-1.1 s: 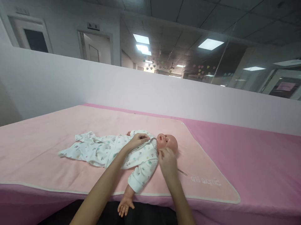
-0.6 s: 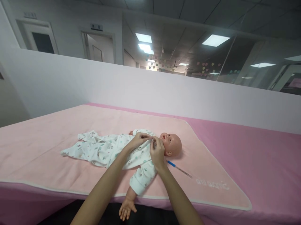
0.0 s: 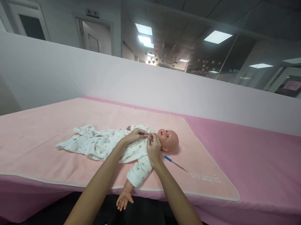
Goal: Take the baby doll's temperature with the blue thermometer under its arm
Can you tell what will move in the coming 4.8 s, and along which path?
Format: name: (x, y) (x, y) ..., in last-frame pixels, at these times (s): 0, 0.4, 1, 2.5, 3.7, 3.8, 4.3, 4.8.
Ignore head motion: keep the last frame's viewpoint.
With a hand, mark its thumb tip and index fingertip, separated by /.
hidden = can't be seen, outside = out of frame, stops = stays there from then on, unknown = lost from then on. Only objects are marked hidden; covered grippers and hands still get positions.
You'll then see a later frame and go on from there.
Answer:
left hand: (148, 137)/(151, 135) (148, 136)/(151, 136) (149, 138)/(150, 135) (135, 133)/(139, 136) (139, 142)/(139, 141) (139, 142)/(139, 141) (138, 141)/(138, 142) (139, 140)/(141, 140)
right hand: (150, 138)/(149, 134) (150, 137)/(148, 134) (152, 137)/(150, 135) (141, 141)/(137, 138) (143, 140)/(141, 140) stops

